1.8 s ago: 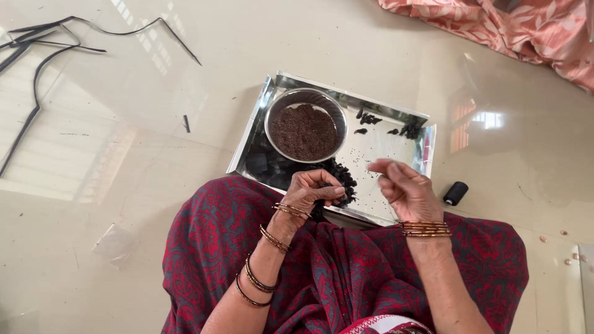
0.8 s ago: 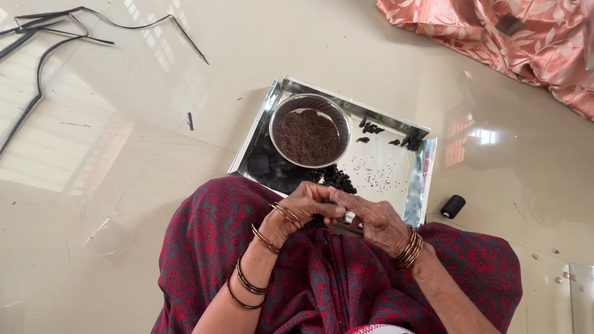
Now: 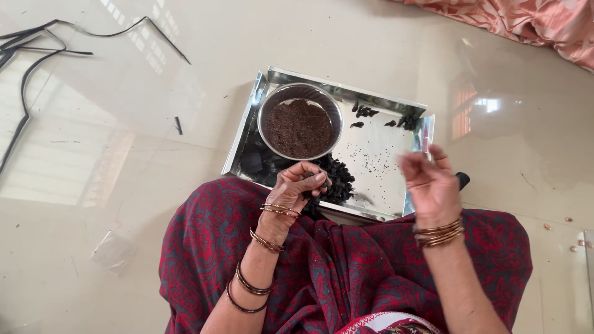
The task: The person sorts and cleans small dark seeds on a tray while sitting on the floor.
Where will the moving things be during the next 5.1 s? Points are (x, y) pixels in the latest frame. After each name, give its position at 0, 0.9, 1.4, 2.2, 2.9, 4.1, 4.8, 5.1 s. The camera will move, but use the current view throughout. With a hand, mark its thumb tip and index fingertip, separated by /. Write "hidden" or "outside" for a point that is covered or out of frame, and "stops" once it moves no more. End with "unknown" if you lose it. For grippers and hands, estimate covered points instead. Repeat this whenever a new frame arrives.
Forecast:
garland of small black fabric bundles: (334, 183) (331, 175) (327, 175) (324, 175) (321, 180) (332, 187) stops
small black fabric bundle: (357, 124) (357, 124) (352, 133) (337, 205) (326, 211) hidden hidden hidden
left hand: (320, 175)/(319, 175) (334, 194)/(333, 197) (339, 190)/(342, 192) (342, 198)/(342, 195) (338, 199)/(337, 197) (334, 196)/(330, 196) (336, 191)/(332, 191) (336, 191)/(331, 191)
right hand: (426, 157)/(431, 147) (457, 174)/(453, 170) (362, 137)/(363, 139) (356, 200)/(356, 194) (347, 205)/(345, 199) (388, 192)/(377, 194) (384, 185)/(374, 189) (383, 186)/(375, 190)

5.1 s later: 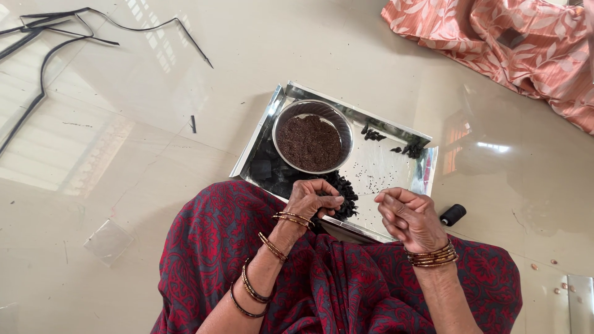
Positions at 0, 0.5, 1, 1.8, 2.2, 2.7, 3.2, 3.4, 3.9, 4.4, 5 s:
garland of small black fabric bundles: (342, 196) (335, 191) (341, 188) (336, 184) (339, 186) (339, 186) (342, 192) (338, 187) (338, 191) (339, 193) (332, 184)
left hand: (341, 198)/(337, 198) (360, 232)/(359, 230) (349, 212)/(351, 212) (347, 209)/(342, 203) (351, 220)/(350, 219) (340, 195)/(342, 198) (331, 188)/(331, 189) (341, 202)/(339, 202) (342, 202)/(341, 202) (337, 200)/(334, 199) (346, 209)/(344, 209)
right hand: (387, 198)/(379, 201) (366, 209)/(361, 214) (366, 219)/(360, 223) (373, 227)/(350, 199) (376, 226)/(348, 201) (373, 216)/(362, 208) (466, 219)/(472, 201) (389, 206)/(380, 204) (368, 187)/(361, 181) (378, 196)/(366, 202) (355, 189)/(349, 198)

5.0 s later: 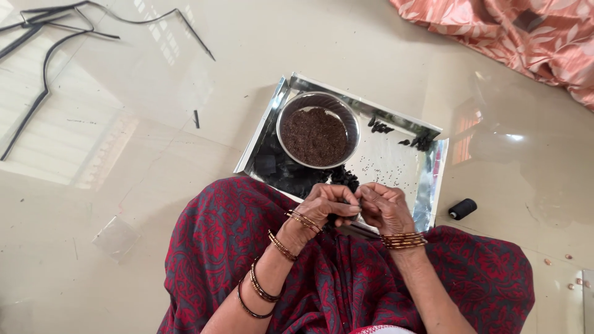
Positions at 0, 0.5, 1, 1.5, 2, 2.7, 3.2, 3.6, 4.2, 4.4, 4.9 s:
garland of small black fabric bundles: (342, 182) (346, 184) (344, 182) (342, 180) (345, 186) (347, 191) (346, 192) (348, 193) (348, 188) stops
left hand: (356, 208)/(354, 208) (348, 194)/(346, 194) (352, 199)/(348, 199) (352, 204)/(352, 200) (343, 185)/(343, 186) (345, 187)/(344, 189) (337, 183)/(339, 186) (337, 181)/(337, 183) (351, 199)/(350, 199) (347, 190)/(344, 192) (356, 206)/(353, 205)
right hand: (366, 187)/(359, 196) (415, 193)/(401, 188) (345, 222)/(345, 176) (364, 217)/(347, 183) (366, 212)/(356, 188) (399, 190)/(394, 188) (406, 209)/(406, 205) (483, 211)/(492, 205) (408, 212)/(402, 215) (352, 220)/(346, 228) (378, 194)/(368, 199)

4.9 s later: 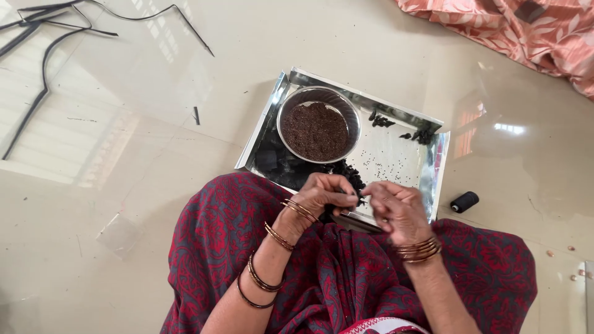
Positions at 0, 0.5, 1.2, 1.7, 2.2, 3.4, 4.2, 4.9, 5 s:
garland of small black fabric bundles: (345, 180) (345, 180) (343, 181) (344, 182) (348, 178) (345, 189) stops
left hand: (354, 199)/(350, 198) (358, 200)/(353, 201) (361, 196)/(358, 201) (361, 195)/(356, 199) (357, 190)/(356, 195) (359, 189)/(354, 191) (354, 186)/(353, 185) stops
right hand: (376, 187)/(366, 193) (374, 187)/(366, 191) (467, 178)/(460, 181) (379, 148)/(385, 122) (385, 155)/(383, 155) (395, 151)/(390, 148) (367, 183)/(365, 180) (361, 192)/(359, 186) (362, 191)/(360, 185)

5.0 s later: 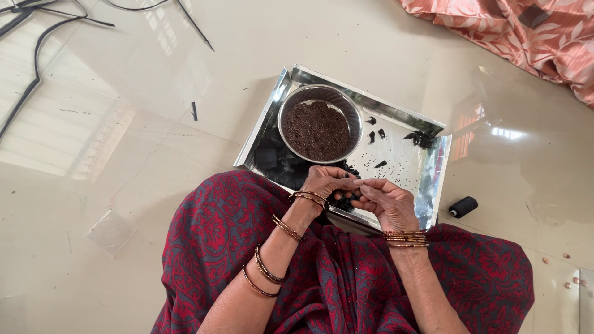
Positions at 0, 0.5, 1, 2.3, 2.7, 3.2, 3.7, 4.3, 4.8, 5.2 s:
left hand: (358, 181)/(355, 183) (358, 183)/(356, 183) (363, 193)/(358, 194) (361, 182)/(355, 183) (363, 187)/(361, 187) (367, 211)/(364, 209) (363, 198)/(360, 199) (362, 205)/(360, 206) (361, 205)/(359, 205) (349, 186)/(347, 187)
right hand: (365, 190)/(364, 183) (366, 190)/(363, 187) (384, 170)/(373, 173) (385, 190)/(376, 195) (348, 216)/(340, 220) (367, 195)/(361, 202) (372, 208)/(365, 213) (371, 205)/(363, 201) (396, 191)/(387, 192) (391, 208)/(382, 211)

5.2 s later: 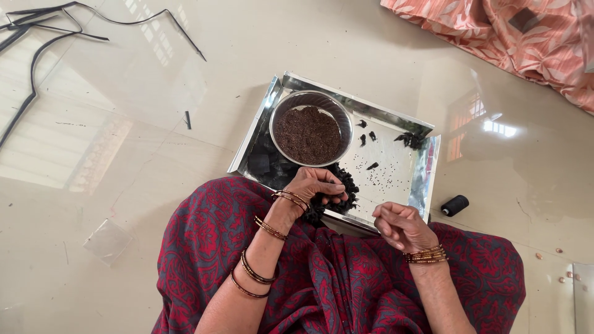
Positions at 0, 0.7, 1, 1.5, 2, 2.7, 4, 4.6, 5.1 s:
garland of small black fabric bundles: (341, 189) (341, 187) (339, 186) (340, 186) (338, 189) (334, 189) (321, 194) (317, 193) (314, 201)
left hand: (343, 189)/(341, 190) (348, 191)/(346, 193) (348, 197)/(345, 198) (350, 200)/(346, 200) (349, 213)/(345, 214) (343, 203)/(343, 209) (327, 205)/(326, 205) stops
right hand: (384, 210)/(376, 213) (372, 220)/(359, 220) (396, 197)/(386, 178) (374, 206)/(364, 197) (366, 208)/(357, 201) (380, 208)/(373, 204) (354, 209)/(345, 200) (395, 193)/(382, 195) (376, 202)/(365, 177)

